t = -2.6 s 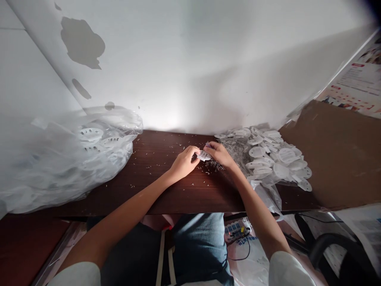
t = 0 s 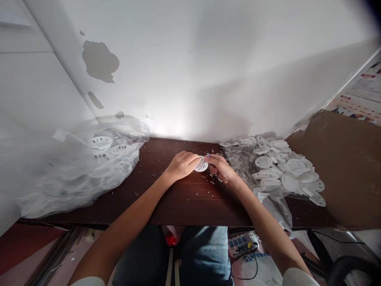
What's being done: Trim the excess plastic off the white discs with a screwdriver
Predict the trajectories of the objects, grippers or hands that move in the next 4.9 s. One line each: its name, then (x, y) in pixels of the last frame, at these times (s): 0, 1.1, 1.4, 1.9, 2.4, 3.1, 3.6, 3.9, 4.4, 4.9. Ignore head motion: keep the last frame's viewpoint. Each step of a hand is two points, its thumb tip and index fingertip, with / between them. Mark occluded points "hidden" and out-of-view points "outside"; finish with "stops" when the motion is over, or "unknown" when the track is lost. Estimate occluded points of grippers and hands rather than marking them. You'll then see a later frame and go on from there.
white plastic disc: (201, 164) (194, 151) stops
left hand: (194, 162)/(200, 162) (199, 156)/(198, 153) (201, 157)/(200, 154) (203, 158)/(203, 156) (203, 158)/(204, 156) (203, 157)/(203, 156) (203, 157)/(202, 157) stops

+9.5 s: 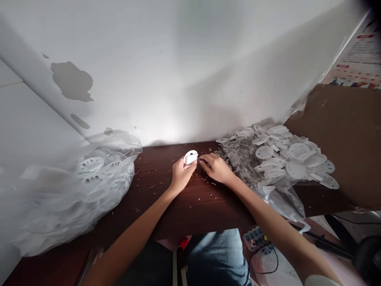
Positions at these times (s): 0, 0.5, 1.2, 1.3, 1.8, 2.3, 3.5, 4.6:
small purple screwdriver: (203, 161) (201, 162) (221, 149) (223, 148) (205, 158) (206, 159) (221, 148) (208, 163)
left hand: (196, 162)/(194, 163) (197, 162)/(195, 165) (193, 158)/(190, 155) (194, 159)/(189, 153) (198, 161)/(194, 156) (199, 164)/(194, 162) (193, 159)/(188, 156) (190, 164)/(192, 162)
right hand: (201, 162)/(198, 160) (201, 164)/(200, 165) (216, 148)/(215, 148) (216, 148)/(217, 149) (199, 161)/(201, 160) (200, 162)/(203, 161) (221, 141)/(216, 145) (207, 165)/(207, 166)

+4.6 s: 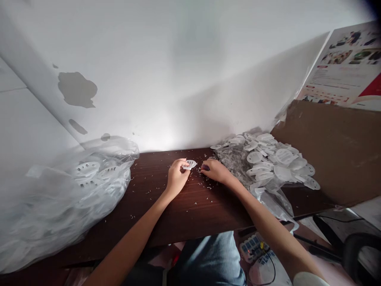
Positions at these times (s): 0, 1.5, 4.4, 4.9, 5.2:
white plastic disc: (189, 164) (183, 161) (107, 167) stops
small purple screwdriver: (204, 168) (217, 160) hidden (210, 162) (214, 159)
white plastic disc: hidden hidden (243, 139) (183, 155) (185, 158)
left hand: (187, 169)/(189, 167) (188, 165)/(182, 163) (240, 145)/(241, 149) (183, 158)/(180, 157) (186, 163)/(184, 162)
right hand: (203, 171)/(203, 172) (216, 161)/(215, 163) (206, 161)/(204, 156) (209, 162)/(208, 163) (212, 160)/(210, 161)

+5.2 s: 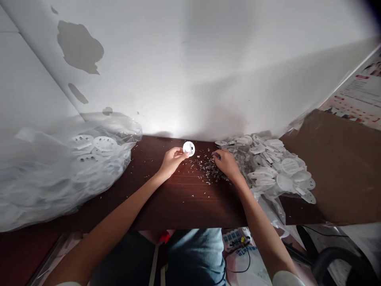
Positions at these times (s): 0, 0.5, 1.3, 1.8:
small purple screwdriver: (217, 155) (215, 157) (209, 161) (214, 157)
right hand: (215, 155)/(212, 156) (212, 158)/(209, 158) (207, 163)/(206, 164) (211, 158)/(210, 160)

